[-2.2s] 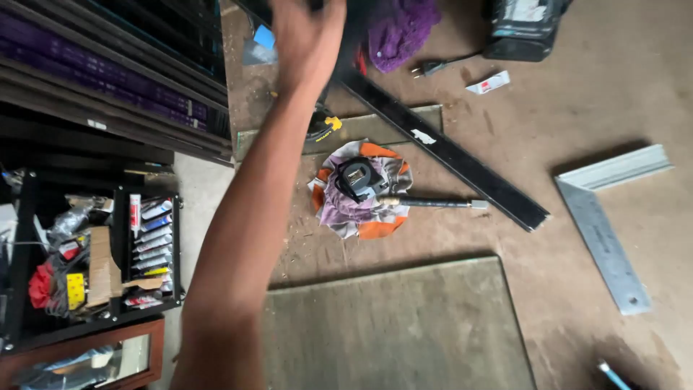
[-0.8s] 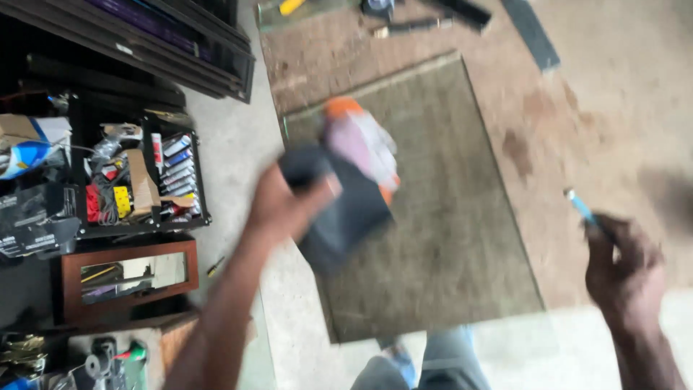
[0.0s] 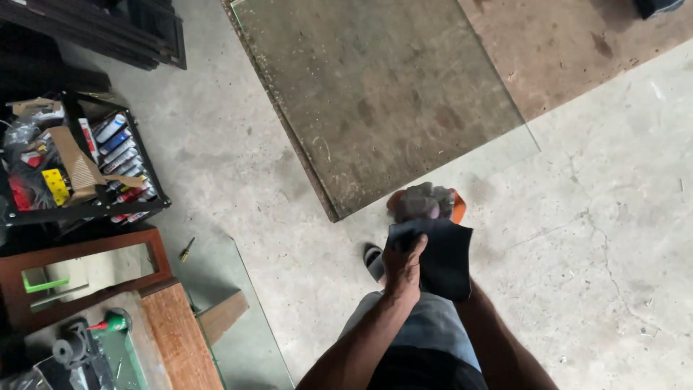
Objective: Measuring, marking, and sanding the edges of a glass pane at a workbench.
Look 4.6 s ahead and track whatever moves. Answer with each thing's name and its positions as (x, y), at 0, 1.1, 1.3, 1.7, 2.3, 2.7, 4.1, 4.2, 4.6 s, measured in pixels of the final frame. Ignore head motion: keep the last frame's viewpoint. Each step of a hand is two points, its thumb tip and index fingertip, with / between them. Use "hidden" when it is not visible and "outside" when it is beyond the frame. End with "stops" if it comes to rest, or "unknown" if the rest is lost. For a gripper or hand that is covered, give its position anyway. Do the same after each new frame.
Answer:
dark sandpaper sheet: (439, 256) (366, 248) (374, 250) (367, 245) (361, 252) (361, 255) (345, 231) stops
orange, purple and grey rag: (427, 204) (407, 219) (416, 223) (418, 219) (419, 222) (418, 230) (407, 231) (404, 231) (409, 226)
large glass pane: (384, 92) (398, 85) (400, 87) (400, 84) (396, 87) (397, 90) (394, 93) (395, 95) (397, 89)
left hand: (425, 235)/(412, 233) (371, 229)/(368, 239) (379, 239)/(377, 244) (350, 223)/(357, 226) (358, 223)/(361, 228) (338, 231)/(358, 233) (357, 212)/(366, 233) stops
right hand: (456, 227)/(416, 212) (403, 240)/(416, 227) (420, 233)/(430, 218) (421, 250)/(446, 207) (423, 258)/(435, 216) (426, 236)/(436, 215) (421, 206)/(427, 227) (419, 205)/(423, 224) (424, 198)/(428, 213)

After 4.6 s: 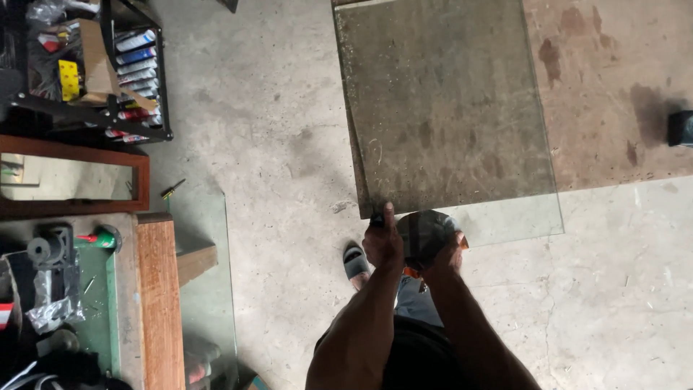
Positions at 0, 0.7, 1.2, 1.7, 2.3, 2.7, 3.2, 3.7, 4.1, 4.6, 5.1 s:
dark sandpaper sheet: (378, 220) (376, 219) (374, 223) (370, 281) (488, 174) (631, 50) (599, 55) (589, 60) stops
orange, purple and grey rag: (430, 237) (430, 237) (428, 243) (436, 274) (594, 243) (649, 114) (576, 70) (487, 271) (426, 333) (421, 361) (487, 286)
blue-handled glass cutter: hidden hidden hidden hidden hidden hidden (619, 64) (610, 118) stops
large glass pane: (446, 114) (447, 111) (445, 118) (445, 128) (442, 114) stops
left hand: (388, 208)/(386, 227) (391, 204)/(387, 230) (388, 207)/(384, 233) (373, 258)/(371, 253) (503, 173)/(502, 170) (659, 63)/(615, 70) (570, 69)/(552, 69) (483, 257)/(481, 254) (421, 327)/(419, 324) (423, 355)/(420, 334) (381, 264)/(380, 262)
right hand: (461, 218)/(451, 232) (450, 224)/(445, 236) (452, 221)/(440, 238) (455, 265)/(445, 278) (619, 243)/(608, 231) (679, 102)/(662, 99) (619, 93)/(635, 67) (512, 271)/(497, 245) (435, 338)/(428, 311) (419, 356)/(417, 331) (483, 302)/(494, 284)

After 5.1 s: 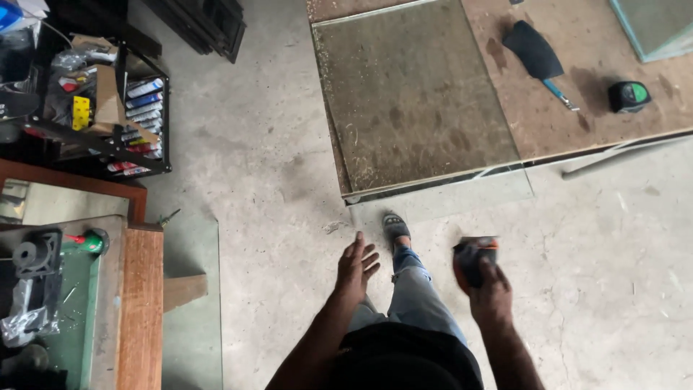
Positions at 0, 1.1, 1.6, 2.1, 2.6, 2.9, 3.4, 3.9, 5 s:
orange, purple and grey rag: (475, 260) (475, 203) (471, 192) (483, 175) (471, 179) (475, 177) (449, 220) (398, 193) (397, 192)
large glass pane: (415, 103) (414, 97) (412, 99) (418, 92) (411, 91) (412, 97) (415, 96) (419, 89) (414, 87)
left hand: (365, 232)/(366, 241) (364, 201)/(363, 208) (359, 192)/(358, 198) (372, 187)/(371, 192) (359, 183)/(357, 190) (366, 183)/(364, 190) (363, 176)/(361, 185) (365, 172)/(364, 180) (352, 129)/(325, 128)
right hand: (474, 278)/(482, 258) (472, 218)/(481, 194) (470, 207)/(476, 182) (481, 179)/(486, 166) (469, 192)/(475, 171) (472, 163)/(468, 159) (451, 210)/(447, 213) (408, 207)/(398, 185) (450, 127)/(457, 123)

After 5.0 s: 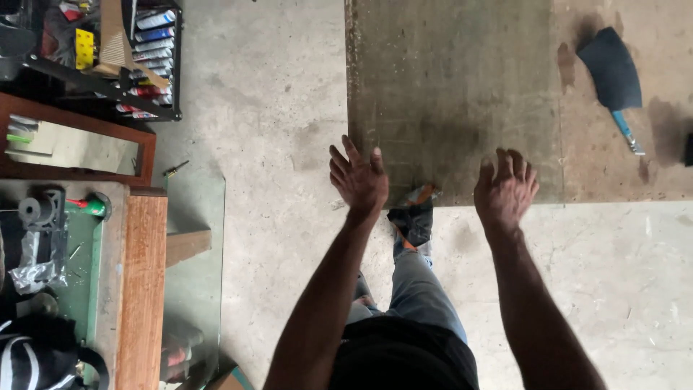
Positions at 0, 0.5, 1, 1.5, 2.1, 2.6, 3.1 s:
large glass pane: (455, 95) (457, 76) (485, 84) stops
narrow glass strip: hidden hidden (386, 88) (382, 78) (387, 89) (382, 87) (348, 73)
left hand: (374, 149)/(344, 140) (369, 143)/(344, 144) (366, 141)/(346, 140) (382, 152)/(350, 139) (410, 175)/(349, 159) (363, 168)/(355, 166) (297, 128)/(300, 165)
right hand: (486, 162)/(495, 154) (482, 148)/(506, 132) (485, 143)/(506, 128) (478, 160)/(506, 138) (420, 210)/(422, 193) (453, 191)/(444, 180) (510, 154)/(500, 146)

